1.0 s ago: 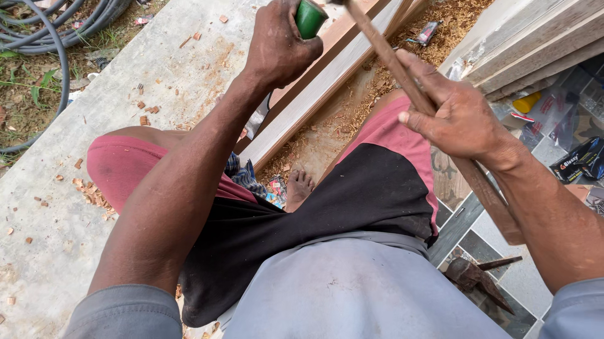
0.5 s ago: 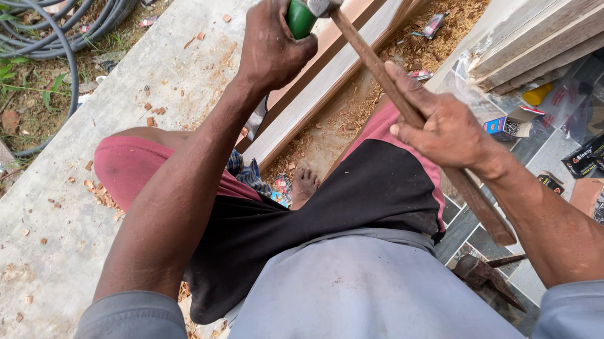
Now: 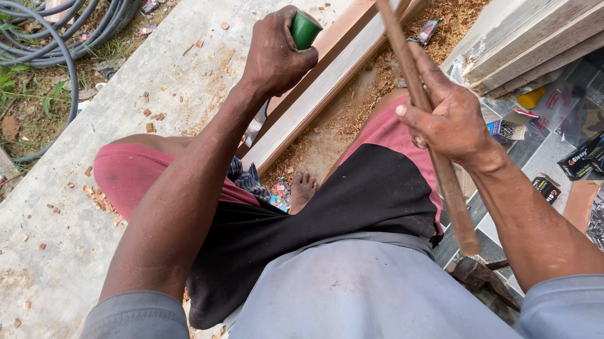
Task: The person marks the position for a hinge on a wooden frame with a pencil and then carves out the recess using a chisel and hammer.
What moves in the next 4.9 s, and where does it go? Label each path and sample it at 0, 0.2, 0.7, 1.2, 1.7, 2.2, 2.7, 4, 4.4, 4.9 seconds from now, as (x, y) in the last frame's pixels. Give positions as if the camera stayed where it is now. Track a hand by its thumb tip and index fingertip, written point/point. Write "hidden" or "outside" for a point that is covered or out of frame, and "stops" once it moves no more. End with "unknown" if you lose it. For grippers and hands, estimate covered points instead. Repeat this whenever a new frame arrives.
green-handled chisel: (302, 34) (303, 33) (149, 102) (196, 88) (218, 83) (213, 84) (187, 62) (234, 43) (245, 28) (252, 22)
hammer with long wooden handle: (418, 97) (404, 114) (416, 158) (405, 163) (401, 124) (364, 108) (412, 149) (387, 177) stops
left hand: (310, 48)/(303, 34) (311, 49)/(303, 34) (178, 71)/(172, 68) (221, 73)/(207, 68) (238, 78)/(224, 68) (239, 91)/(230, 79) (219, 52)/(202, 47) (252, 62)/(245, 13) (272, 26)/(246, 2) (280, 26)/outside
right hand: (398, 117)/(412, 45) (389, 136)/(388, 70) (398, 165)/(407, 116) (390, 169)/(397, 122) (391, 140)/(406, 82) (371, 140)/(346, 65) (396, 167)/(408, 109) (375, 188)/(384, 142) stops

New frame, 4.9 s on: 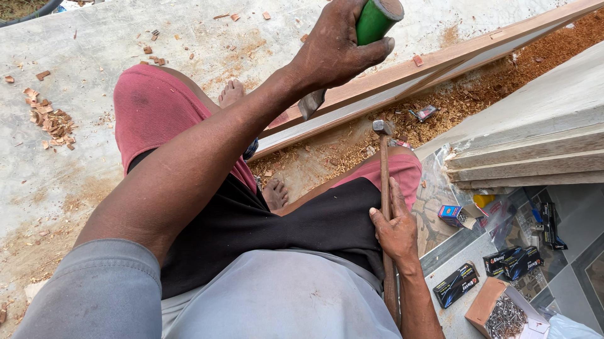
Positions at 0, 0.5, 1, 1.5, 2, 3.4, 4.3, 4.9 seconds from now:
green-handled chisel: (370, 29) (384, 25) (388, 29) (394, 35) (400, 38) (401, 55) (395, 59) (385, 36)
hammer with long wooden handle: (386, 207) (385, 208) (541, 190) (581, 165) (563, 162) (458, 155) (476, 144) (472, 159)
left hand: (391, 45)/(384, 13) (399, 44)/(398, 11) (397, 47)/(397, 20) (400, 54)/(405, 27) (399, 57)/(397, 37) (397, 73)/(399, 53) (388, 80)/(393, 61) (392, 50)/(387, 43)
right hand: (371, 212)/(395, 177) (372, 212)/(394, 177) (511, 145)/(560, 104) (499, 137)/(561, 65) (516, 123)/(567, 74) (445, 158)/(462, 112) (449, 151)/(479, 102) (449, 167)/(489, 128)

